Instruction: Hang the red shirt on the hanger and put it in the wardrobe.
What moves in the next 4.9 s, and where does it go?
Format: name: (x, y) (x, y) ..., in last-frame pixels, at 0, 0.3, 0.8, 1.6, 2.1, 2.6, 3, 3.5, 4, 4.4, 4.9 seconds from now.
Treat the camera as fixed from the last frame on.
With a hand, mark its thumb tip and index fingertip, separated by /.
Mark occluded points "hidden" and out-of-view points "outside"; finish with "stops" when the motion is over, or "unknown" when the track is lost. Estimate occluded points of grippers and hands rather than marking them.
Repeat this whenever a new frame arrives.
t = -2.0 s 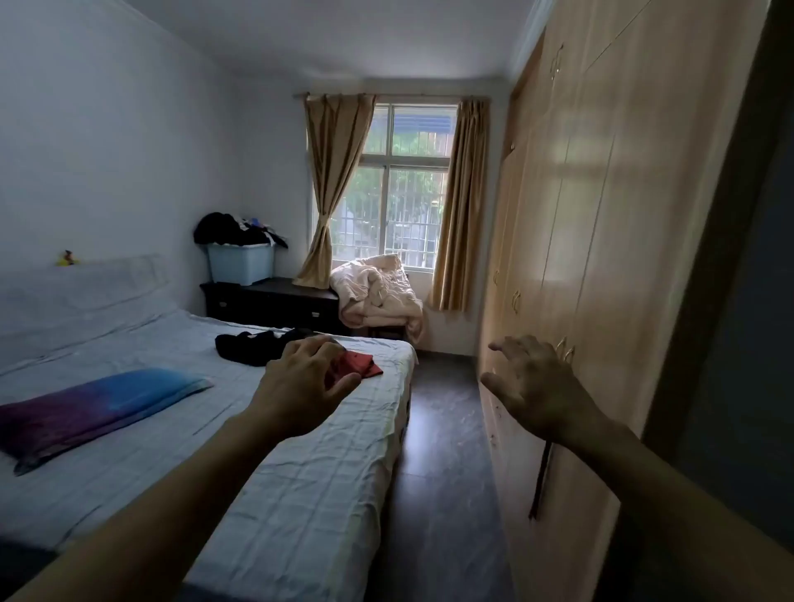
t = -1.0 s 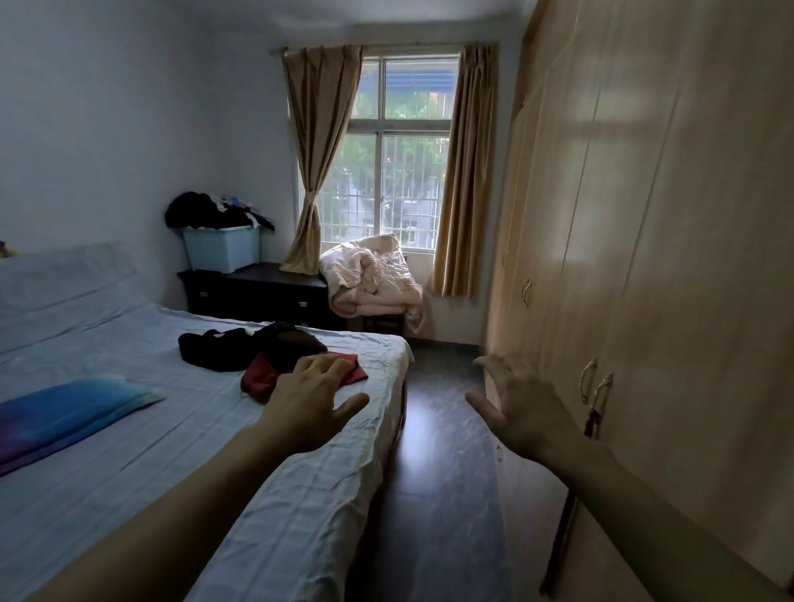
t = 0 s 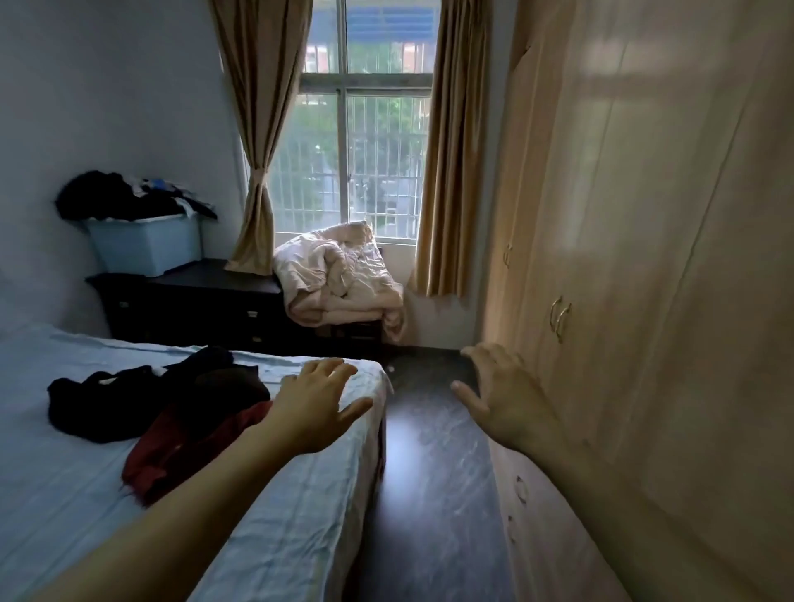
left hand: (371, 399)/(356, 366) (389, 321)/(373, 306) (389, 282)/(376, 274) (340, 277)/(322, 271) (289, 282)/(267, 280) (266, 295)/(243, 298) (260, 304)/(237, 310) (225, 342)/(198, 355) (209, 384)/(186, 401) (187, 419)/(166, 446) (169, 488)/(148, 501)
right hand: (451, 381)/(463, 347) (447, 314)/(453, 289) (424, 273)/(427, 259) (368, 264)/(363, 259) (310, 262)/(303, 254) (282, 276)/(270, 271) (273, 283)/(256, 279) (238, 314)/(221, 311) (211, 356)/(192, 356) (184, 400)/(164, 402) (169, 472)/(141, 475)

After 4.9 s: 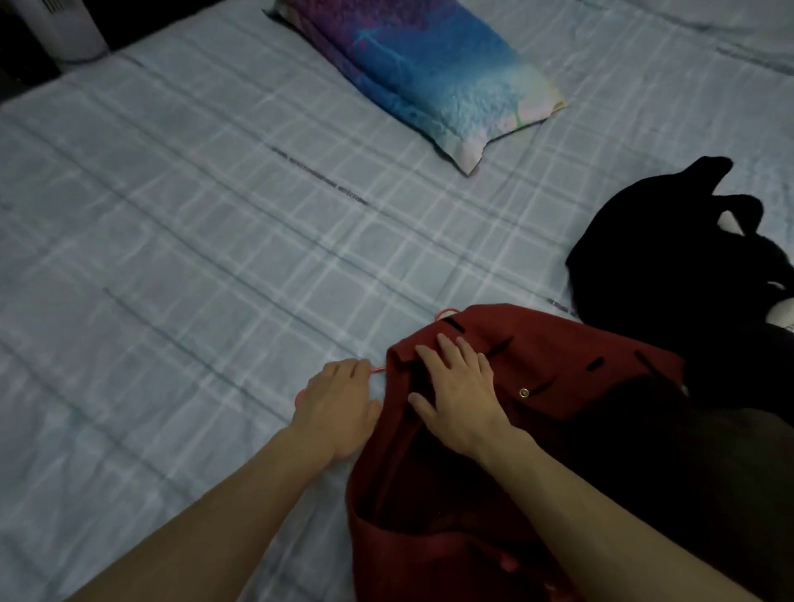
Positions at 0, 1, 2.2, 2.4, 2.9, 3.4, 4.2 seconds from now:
red shirt with black dashes: (465, 484) (465, 484) (465, 484) (465, 484) (465, 484) (472, 496) (500, 494)
red wire hanger: (378, 370) (364, 346) (348, 416) (327, 428) (318, 447) (321, 447) (440, 355)
left hand: (380, 394)/(371, 359) (229, 396)/(249, 385) (339, 397)/(331, 436) (315, 405)/(309, 440) (305, 423)/(299, 458) (311, 417)/(299, 455) (439, 347)/(444, 356)
right hand: (410, 391)/(421, 338) (412, 386)/(414, 339) (419, 395)/(407, 357) (470, 394)/(462, 346) (465, 381)/(453, 351) (458, 363)/(452, 348) (479, 389)/(464, 367)

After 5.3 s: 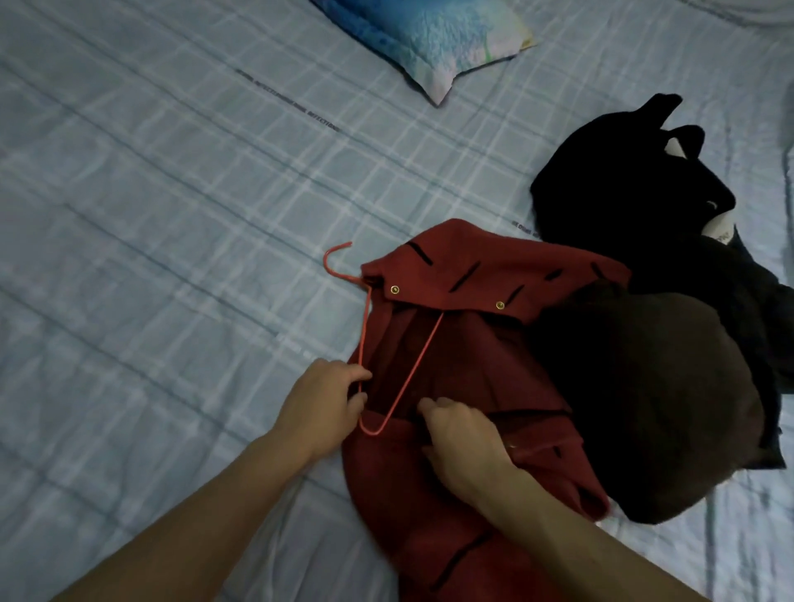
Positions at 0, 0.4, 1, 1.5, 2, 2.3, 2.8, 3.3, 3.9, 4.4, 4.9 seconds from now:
red shirt with black dashes: (465, 391) (464, 391) (464, 396) (472, 385) (508, 348) (508, 402) (543, 372) (580, 376) outside hidden hidden
red wire hanger: (382, 310) (393, 312) (378, 300) (387, 288) (470, 277) (528, 265) (601, 239) (614, 221) outside hidden hidden
left hand: (364, 392)/(374, 369) (385, 384)/(394, 374) (386, 395)/(345, 350) (397, 372)/(379, 346) (456, 369)/(431, 330) (470, 381)/(494, 340) (511, 201)/(557, 179) (538, 186)/(536, 200) outside unknown
right hand: (429, 436)/(421, 414) (415, 455)/(404, 453) (466, 323)/(465, 326) (452, 336)/(452, 332) (425, 366)/(433, 348) (501, 373)/(498, 347) (623, 370)/(614, 327) (708, 331)/(717, 321) unknown

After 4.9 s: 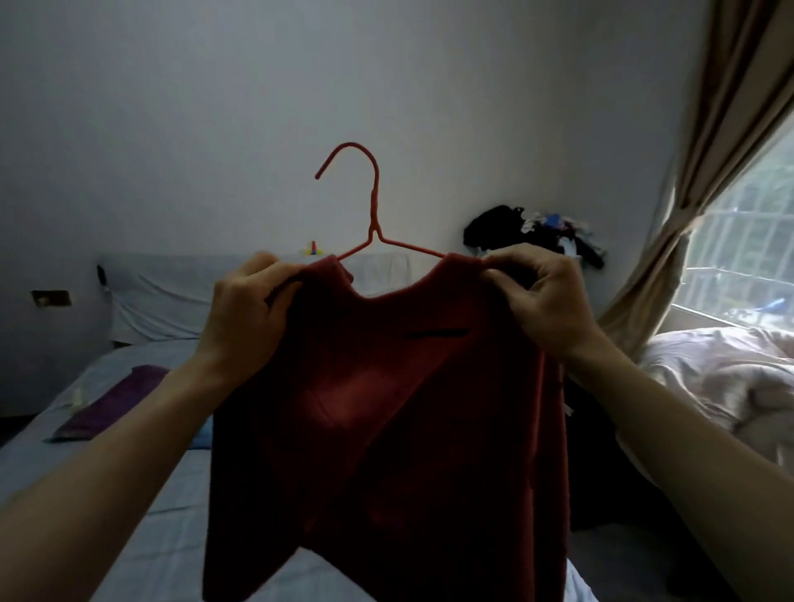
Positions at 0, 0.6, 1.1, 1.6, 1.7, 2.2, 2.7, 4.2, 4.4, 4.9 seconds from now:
red shirt with black dashes: (391, 428) (445, 463) (495, 448) (542, 469) (545, 478) (547, 471) (581, 486) (604, 506) (597, 513) (568, 488)
red wire hanger: (375, 241) (449, 242) (509, 268) (565, 271) (569, 275) (632, 275) (670, 283) (685, 301) (643, 301) (580, 286)
left hand: (294, 279)/(305, 267) (353, 279)/(371, 276) (427, 298)/(448, 301) (480, 310)/(501, 311) (483, 314)/(504, 315) (417, 322)/(430, 314) (413, 390)/(404, 366) (530, 329)/(519, 362) (554, 350)/(564, 349) (533, 318)/(539, 302)
right hand: (486, 270)/(480, 261) (546, 285)/(536, 284) (550, 293)/(535, 293) (552, 293)/(552, 288) (553, 295)/(551, 291) (602, 300)/(591, 296) (642, 308)/(620, 298) (662, 335)/(642, 319) (627, 333)/(608, 318) (654, 345)/(621, 327)

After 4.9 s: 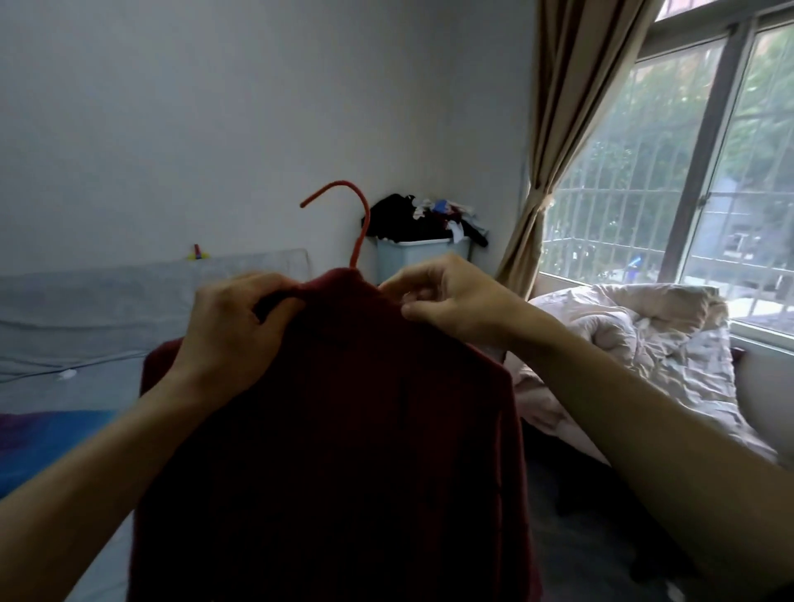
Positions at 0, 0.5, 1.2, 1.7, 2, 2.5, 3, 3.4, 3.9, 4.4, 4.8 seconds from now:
red shirt with black dashes: (335, 447) (349, 428) (346, 446) (346, 443) (336, 432) (331, 432) (347, 455) (328, 464) (320, 447) (426, 487) (605, 452)
red wire hanger: (354, 264) (334, 249) (326, 262) (340, 258) (336, 252) (326, 254) (327, 263) (338, 274) (322, 275) (435, 292) (616, 283)
left hand: (299, 299)/(306, 283) (289, 284)/(295, 273) (281, 310)/(292, 296) (297, 304)/(305, 294) (294, 301)/(299, 285) (281, 294)/(288, 278) (284, 316)/(296, 306) (292, 312)/(300, 303) (274, 312)/(282, 298) (397, 315)/(413, 309) (574, 307)/(592, 300)
right hand: (405, 309)/(381, 297) (462, 324)/(449, 317) (468, 297)/(458, 293) (414, 301)/(405, 294) (416, 327)/(403, 314) (432, 295)/(424, 297) (435, 280)/(430, 284) (386, 342)/(384, 343) (387, 303)/(387, 287) (451, 315)/(451, 314) (640, 308)/(647, 314)

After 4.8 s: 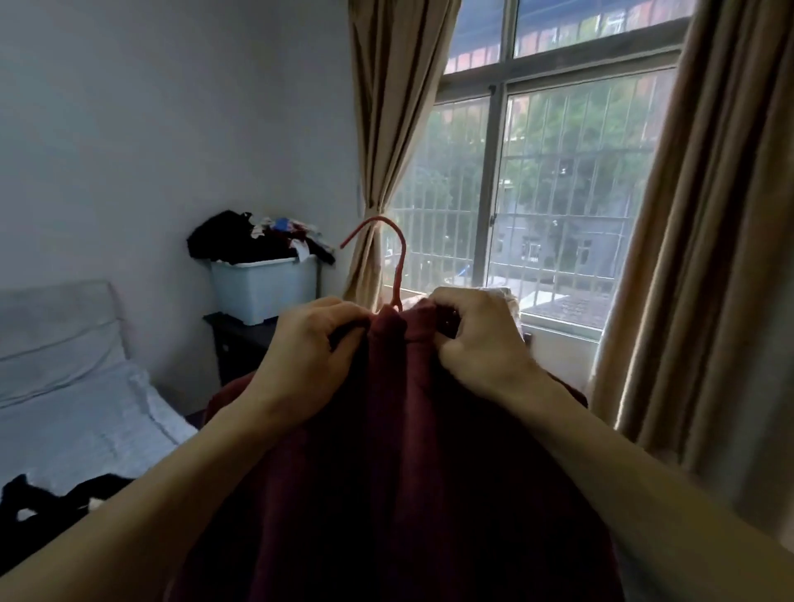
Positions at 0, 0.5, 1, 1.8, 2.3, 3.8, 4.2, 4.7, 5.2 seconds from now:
red shirt with black dashes: (397, 472) (568, 420) (636, 409) (736, 367) (789, 385) (759, 413) (710, 391) (674, 389) (647, 401)
red wire hanger: (396, 302) (588, 301) (658, 310) (769, 289) outside outside (770, 385) (728, 383) (705, 396)
left hand: (364, 328)/(379, 320) (553, 317)/(570, 313) (669, 346)/(643, 329) (739, 307)/(753, 295) outside outside (746, 384)/(764, 390) (707, 380)/(726, 388) (684, 391)/(711, 404)
right hand: (417, 323)/(420, 329) (601, 316)/(606, 312) (673, 330)/(678, 327) (784, 310)/outside outside outside outside (767, 488)/outside (701, 515)/(718, 518)

